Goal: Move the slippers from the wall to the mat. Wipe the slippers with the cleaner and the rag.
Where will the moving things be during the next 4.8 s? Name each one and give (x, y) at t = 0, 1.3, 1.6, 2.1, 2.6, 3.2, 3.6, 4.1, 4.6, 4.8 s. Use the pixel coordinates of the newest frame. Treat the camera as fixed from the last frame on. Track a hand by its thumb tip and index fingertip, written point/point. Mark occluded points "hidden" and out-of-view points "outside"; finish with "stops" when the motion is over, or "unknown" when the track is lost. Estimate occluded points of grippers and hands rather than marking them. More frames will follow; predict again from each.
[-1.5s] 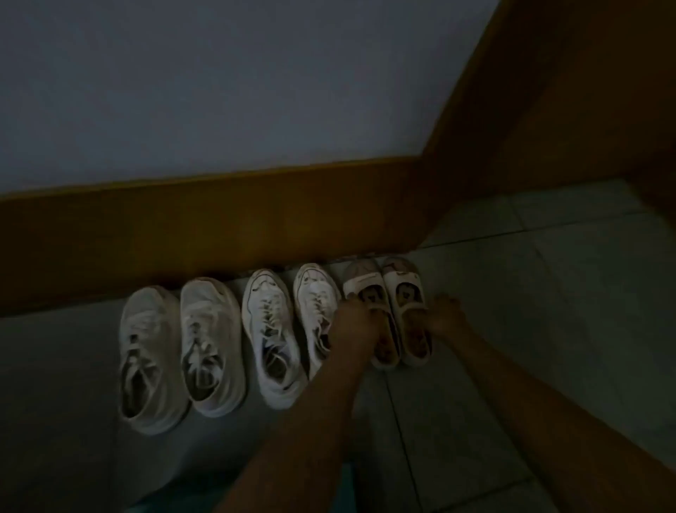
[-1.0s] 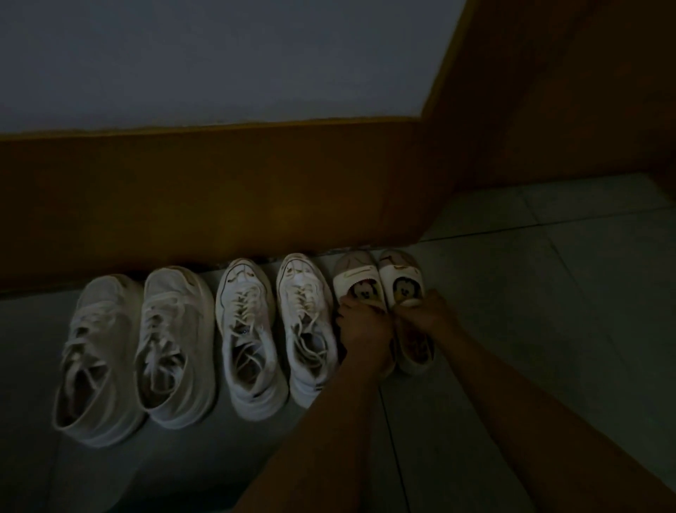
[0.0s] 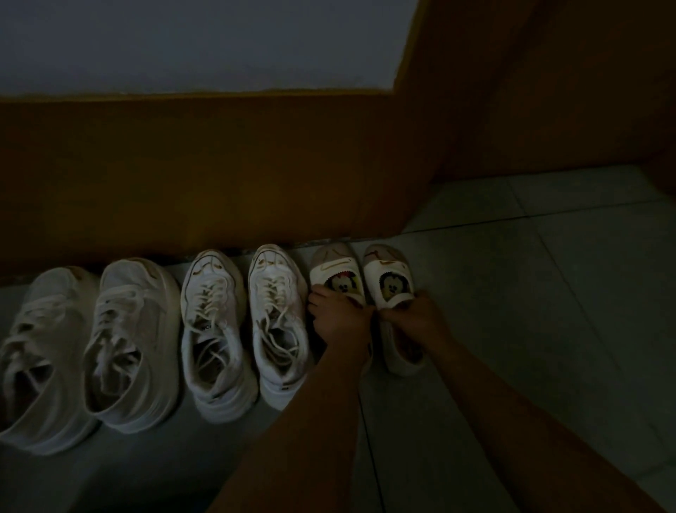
white slipper with cartoon insole: (340, 305) outside outside outside outside outside stops
white slipper with cartoon insole: (395, 308) outside outside outside outside outside stops
left hand: (376, 306)/(311, 285) outside outside outside outside outside outside outside outside outside
right hand: (376, 310)/(407, 294) outside outside outside outside outside outside outside outside outside

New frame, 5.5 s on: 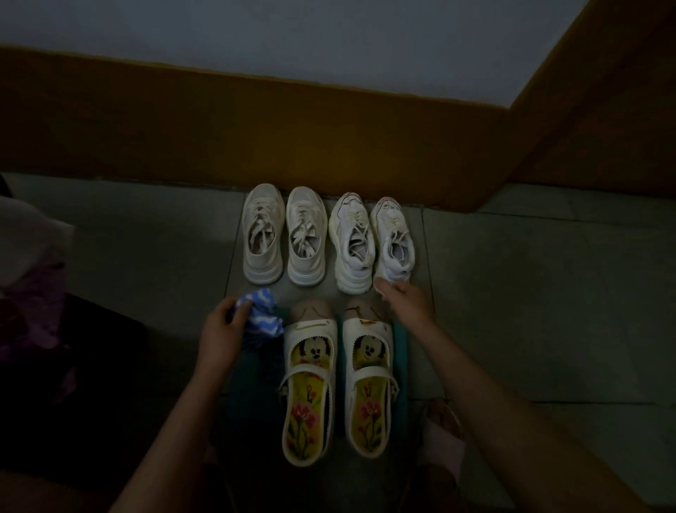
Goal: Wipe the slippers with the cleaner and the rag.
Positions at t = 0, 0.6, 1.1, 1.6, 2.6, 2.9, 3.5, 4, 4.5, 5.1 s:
small clear spray bottle: (393, 292) (392, 299) (387, 289) (406, 288) (330, 284) (347, 292) (324, 274) (264, 313) (257, 313) (256, 314)
blue and white zigzag rag: (261, 315) (264, 318) (261, 318) (258, 316) (238, 316) (231, 317) (220, 312) (189, 287) (199, 279) (291, 267)
left hand: (249, 302)/(254, 305) (251, 305)/(256, 310) (249, 305)/(254, 310) (246, 304)/(251, 306) (226, 304)/(234, 305) (219, 305)/(226, 306) (208, 301)/(215, 297) (174, 272)/(182, 267) (185, 258)/(192, 252) (280, 240)/(290, 235)
right hand: (375, 276)/(380, 301) (367, 287)/(378, 309) (368, 278)/(375, 295) (389, 272)/(388, 291) (311, 279)/(322, 284) (330, 285)/(341, 296) (300, 272)/(313, 277) (254, 321)/(254, 305) (250, 315)/(250, 301) (307, 259)/(303, 231)

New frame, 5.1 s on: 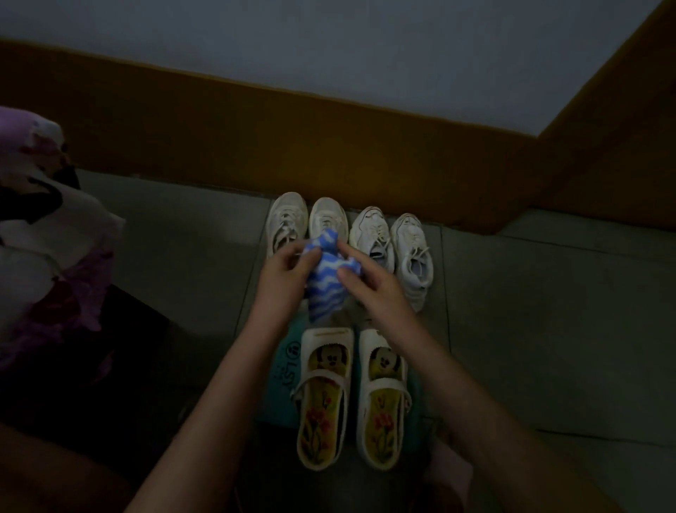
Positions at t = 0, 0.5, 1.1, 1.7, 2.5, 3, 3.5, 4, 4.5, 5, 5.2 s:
white slipper with cartoon insole: (382, 389) (382, 389) (392, 377) (395, 381) (394, 382) (394, 384) stops
blue and white zigzag rag: (328, 273) (426, 302) (382, 310) (408, 349) (401, 344) (392, 304) (374, 332) (397, 314) (410, 362) (409, 338) (410, 360)
left hand: (314, 247)/(323, 243) (372, 287)/(373, 282) (406, 381)/(368, 343) (393, 381)/(365, 341) stops
right hand: (339, 267)/(335, 240) (424, 292)/(426, 286) (384, 316)/(383, 318) (406, 352)/(405, 350) (402, 347)/(394, 335) (391, 305)/(388, 294) (381, 339)/(370, 330) (406, 318)/(393, 310) (414, 363)/(402, 355) (410, 338)/(409, 324) (414, 360)/(412, 344)

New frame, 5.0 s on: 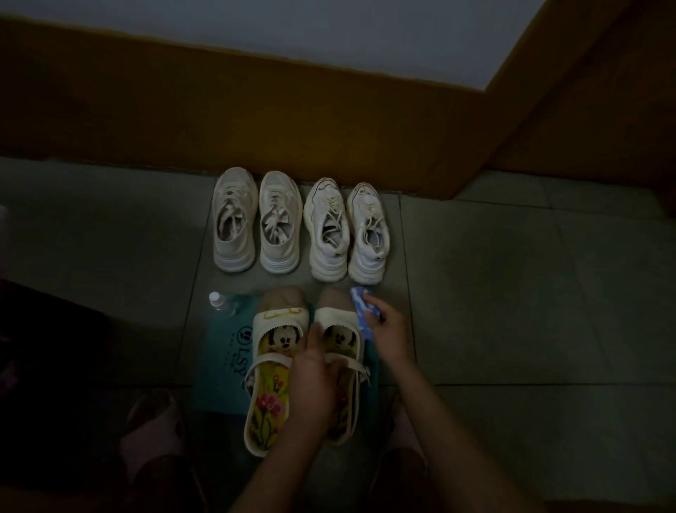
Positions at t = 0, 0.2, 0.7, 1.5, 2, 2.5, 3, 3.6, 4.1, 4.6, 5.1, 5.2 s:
white slipper with cartoon insole: (339, 363) (340, 364) (340, 363) (337, 366) (340, 365) (352, 368) stops
blue and white zigzag rag: (364, 311) (367, 333) (396, 322) (293, 304) (284, 306) (350, 284) (346, 320) (355, 296) (347, 337) (368, 299) (352, 317) (350, 328)
left hand: (342, 356)/(318, 318) (344, 357)/(318, 317) (350, 360)/(320, 318) (287, 292)/(284, 294) (277, 291)/(275, 288) (347, 286)/(349, 279) (336, 324)/(342, 312) (352, 303)/(356, 293) (340, 341)/(351, 341) (364, 292)/(366, 289) (343, 319)/(350, 313) (341, 329)/(347, 323)
right hand: (365, 311)/(364, 296) (369, 333)/(368, 316) (395, 311)/(396, 307) (328, 331)/(357, 306) (320, 346)/(363, 302) (335, 350)/(367, 307) (340, 355)/(368, 310) (340, 353)/(368, 312) (342, 356)/(369, 313) (339, 351)/(368, 310) (335, 352)/(370, 317) (338, 352)/(370, 317)

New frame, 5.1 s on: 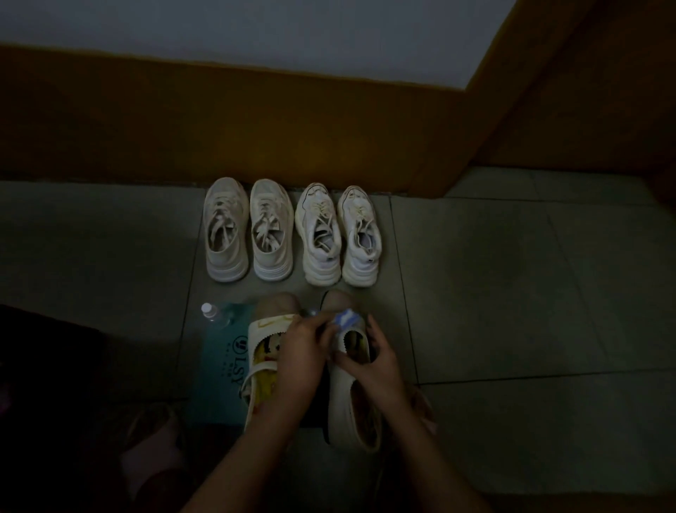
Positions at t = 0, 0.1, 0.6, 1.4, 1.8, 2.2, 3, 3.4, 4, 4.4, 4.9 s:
white slipper with cartoon insole: (352, 372) (351, 372) (349, 372) (351, 370) (348, 371) (347, 372) (340, 384) (340, 384) (340, 367) stops
blue and white zigzag rag: (345, 320) (344, 332) (339, 308) (338, 376) (339, 412) (338, 449) (329, 352) (391, 334) (380, 341) (375, 341) (362, 356)
left hand: (337, 323)/(343, 317) (335, 333)/(341, 327) (331, 308)/(336, 306) (331, 373)/(338, 375) (335, 410)/(345, 407) (332, 448)/(340, 452) (316, 336)/(333, 347) (350, 332)/(352, 332) (371, 363)/(314, 330) (346, 366)/(315, 333) (330, 355)/(321, 338)
right hand: (331, 356)/(364, 319) (334, 356)/(365, 320) (333, 354)/(363, 318) (343, 350)/(362, 317) (339, 350)/(361, 320) (337, 347)/(360, 318) (345, 352)/(350, 319) (389, 336)/(394, 320) (379, 343)/(385, 330) (373, 343)/(379, 327) (359, 358)/(356, 342)

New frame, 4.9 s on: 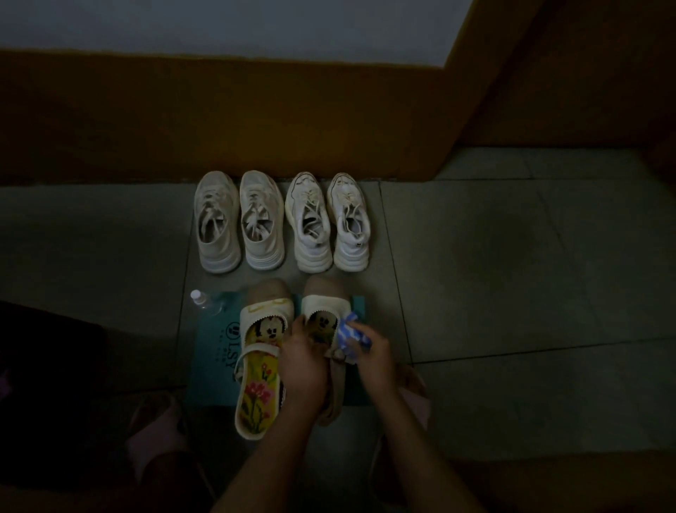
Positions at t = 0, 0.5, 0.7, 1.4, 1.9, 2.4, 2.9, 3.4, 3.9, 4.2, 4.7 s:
white slipper with cartoon insole: (262, 358) (262, 358) (262, 358) (262, 358) (262, 358) (263, 357) (259, 356) (245, 361) stops
blue and white zigzag rag: (352, 336) (364, 354) (350, 376) (346, 426) (359, 373) (302, 293) (289, 283) (251, 291) (279, 332) (250, 285) (238, 319)
left hand: (319, 336)/(311, 320) (316, 338)/(310, 319) (316, 340)/(310, 320) (328, 342)/(306, 319) (317, 325)/(294, 306) (289, 354)/(234, 341) (279, 355)/(240, 341) (263, 356)/(223, 343) stops
right hand: (349, 338)/(346, 323) (362, 352)/(367, 336) (343, 376)/(343, 363) (338, 432)/(338, 419) (355, 372)/(358, 352) (298, 294)/(299, 274) (284, 285)/(283, 269) (251, 294)/(252, 280) (277, 325)/(277, 330) (252, 281)/(254, 271) (242, 319)/(235, 306)

